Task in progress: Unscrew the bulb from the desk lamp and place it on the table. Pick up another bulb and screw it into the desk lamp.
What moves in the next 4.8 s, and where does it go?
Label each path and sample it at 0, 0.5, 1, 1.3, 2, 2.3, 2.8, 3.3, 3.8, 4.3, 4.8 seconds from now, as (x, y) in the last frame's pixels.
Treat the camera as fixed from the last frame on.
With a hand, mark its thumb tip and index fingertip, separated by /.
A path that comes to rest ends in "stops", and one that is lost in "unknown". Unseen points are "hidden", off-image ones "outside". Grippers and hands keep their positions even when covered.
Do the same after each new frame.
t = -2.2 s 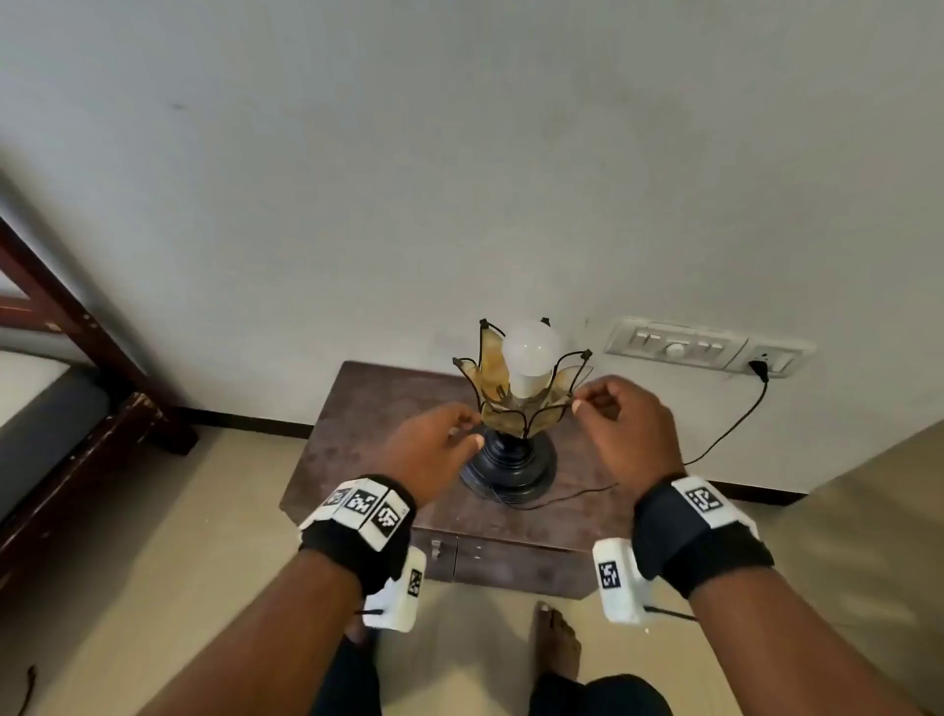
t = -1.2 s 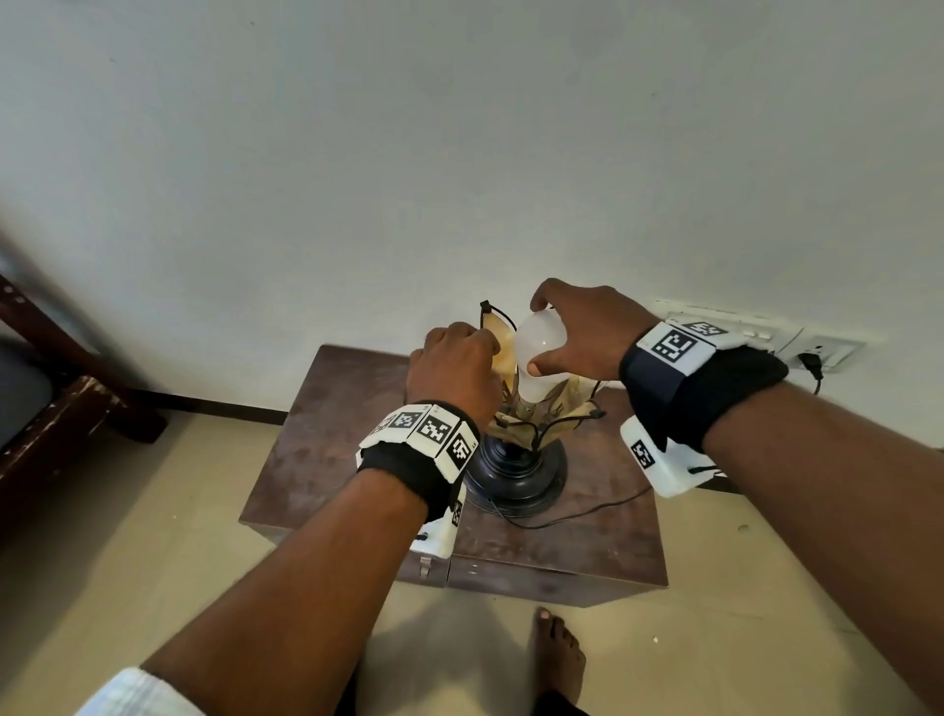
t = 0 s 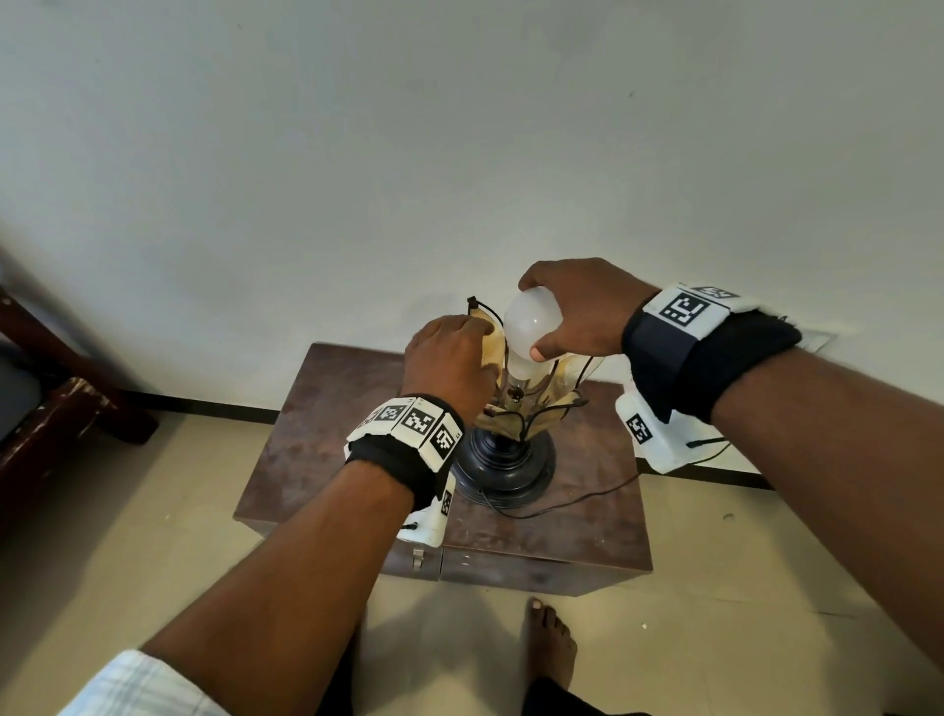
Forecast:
white LED bulb: (529, 328) (416, 257) (269, 409) (321, 429) (352, 431) (359, 430) (411, 414) (415, 414) (409, 416) (409, 413) (390, 401)
clear glass bulb: hidden (431, 415) (431, 415) (431, 415) (431, 415) (427, 440) (458, 511) (456, 513) (459, 514) (456, 509) (505, 463)
left hand: (496, 366)/(487, 324) (471, 306)/(405, 200) (324, 405)/(280, 343) (362, 427)/(332, 383) (384, 427)/(357, 395) (391, 427)/(365, 395) (436, 413)/(412, 379) (433, 409)/(408, 380) (428, 427)/(396, 381) (423, 428)/(392, 385) (426, 421)/(411, 381)
right hand: (533, 353)/(529, 284) (381, 239)/(443, 215) (317, 403)/(325, 391) (397, 457)/(405, 438) (411, 425)/(424, 398) (413, 436)/(430, 409) (442, 514)/(457, 482) (442, 518)/(459, 480) (445, 520)/(463, 483) (440, 515)/(463, 478) (491, 500)/(494, 421)

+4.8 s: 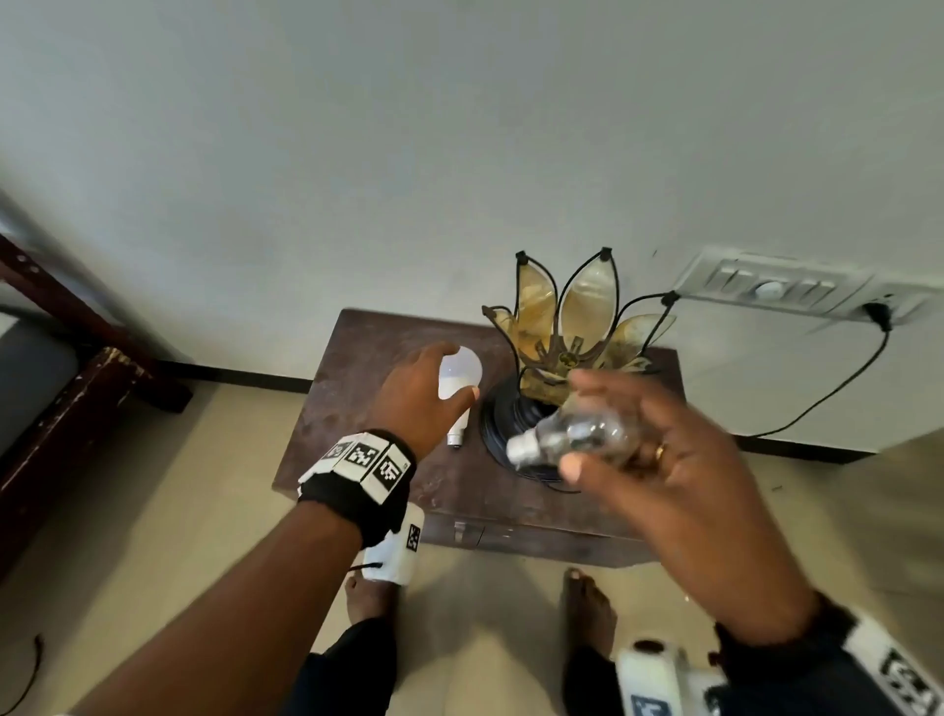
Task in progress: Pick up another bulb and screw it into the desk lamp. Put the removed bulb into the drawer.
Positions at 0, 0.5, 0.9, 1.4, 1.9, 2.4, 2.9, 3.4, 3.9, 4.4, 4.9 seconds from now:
clear glass bulb: (578, 438) (633, 267) (598, 306) (580, 321) (580, 332) (578, 327) stops
left hand: (472, 390)/(454, 347) (523, 372)/(482, 288) (535, 390)/(538, 344) (531, 377)/(539, 358) (527, 376)/(541, 359) (528, 376)/(538, 356) (529, 374)/(538, 357) (527, 378)/(538, 356) (499, 384)/(514, 358) (447, 439)/(441, 431) (473, 419)/(440, 407)
right hand: (568, 481)/(571, 390) (628, 305)/(617, 224) (603, 333)/(583, 284) (584, 346)/(568, 303) (578, 353)/(570, 310) (567, 353)/(570, 310) (551, 346)/(588, 321) (551, 332)/(592, 314) (586, 289)/(591, 283) (482, 424)/(488, 440) (483, 484)/(478, 489)

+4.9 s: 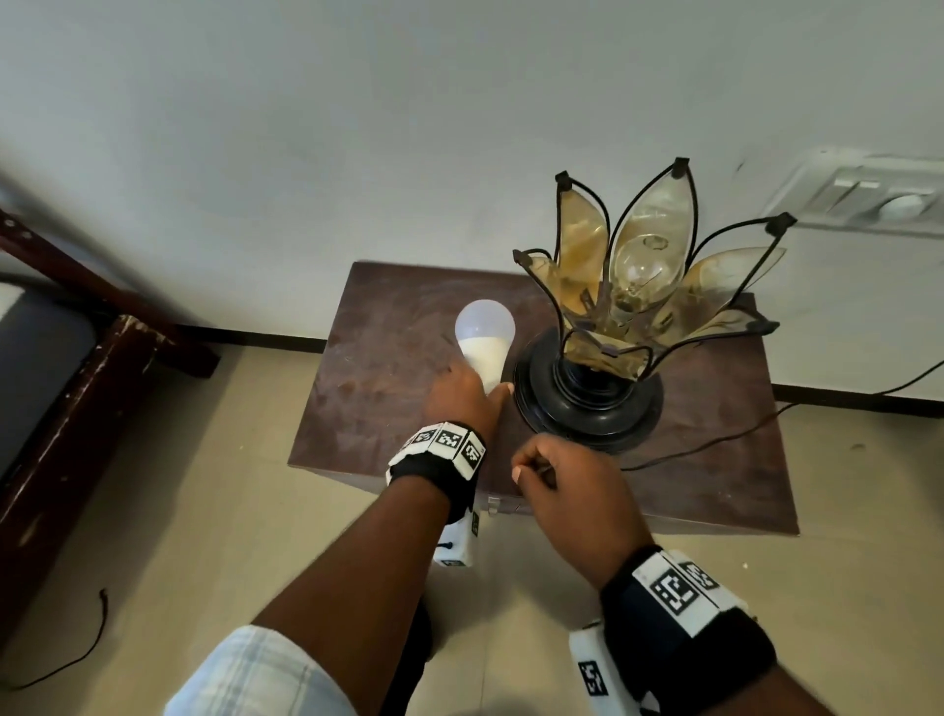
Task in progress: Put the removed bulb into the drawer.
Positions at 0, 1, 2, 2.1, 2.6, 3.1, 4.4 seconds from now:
white LED bulb: (484, 341) (538, 607) (503, 604) (495, 618) (430, 539) hidden hidden
brown wooden cabinet door: (369, 483) (394, 509) (420, 521) (405, 540) (388, 557) (394, 549) (399, 525)
left hand: (506, 385)/(467, 371) (478, 543)/(481, 533) (479, 577)/(474, 572) (468, 603)/(463, 595) (438, 636)/(434, 626) (447, 626)/(449, 614) (482, 569)/(476, 562)
right hand: (519, 468)/(513, 473) (503, 536)/(551, 467) (506, 579)/(526, 529) (496, 584)/(517, 551) (454, 537)/(464, 532) (462, 490)/(475, 497) (509, 540)/(532, 574)

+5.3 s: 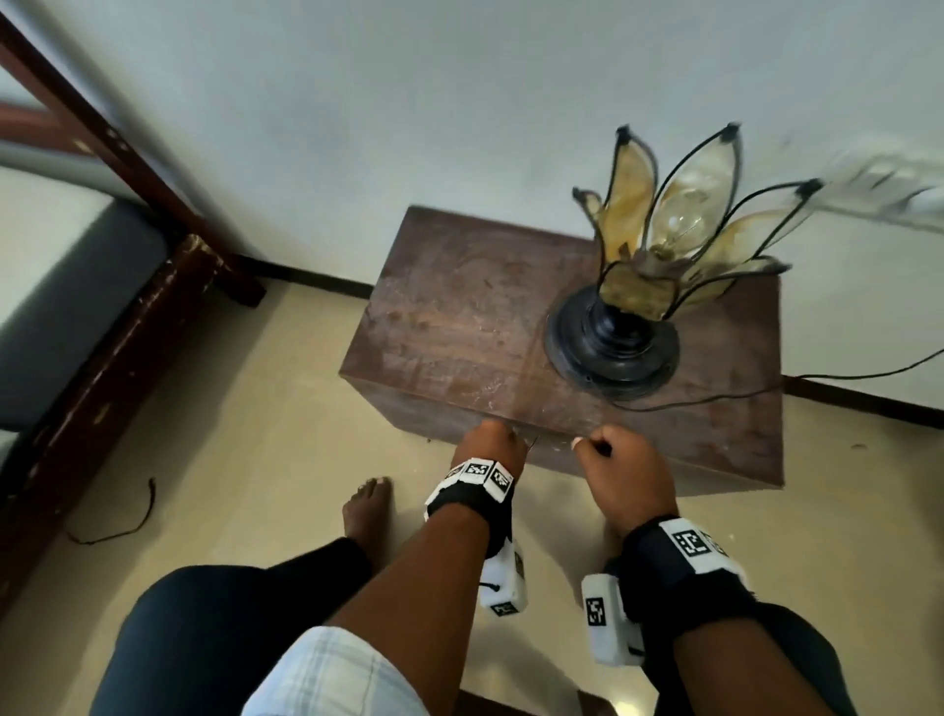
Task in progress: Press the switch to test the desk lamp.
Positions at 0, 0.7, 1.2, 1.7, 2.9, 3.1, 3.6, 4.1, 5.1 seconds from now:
brown wooden cabinet door: (434, 421) (435, 563) (435, 563) hidden hidden hidden hidden hidden hidden
left hand: (523, 442)/(515, 447) (734, 348)/(702, 346) (750, 386)/(750, 346) (739, 483)/(726, 466) (762, 475)/(773, 444) (763, 483)/(772, 453) (771, 483)/(772, 449) (790, 497)/(747, 469) (754, 492)/(747, 474)
right hand: (580, 439)/(594, 466) (878, 363)/(875, 297) outside outside outside outside outside outside outside

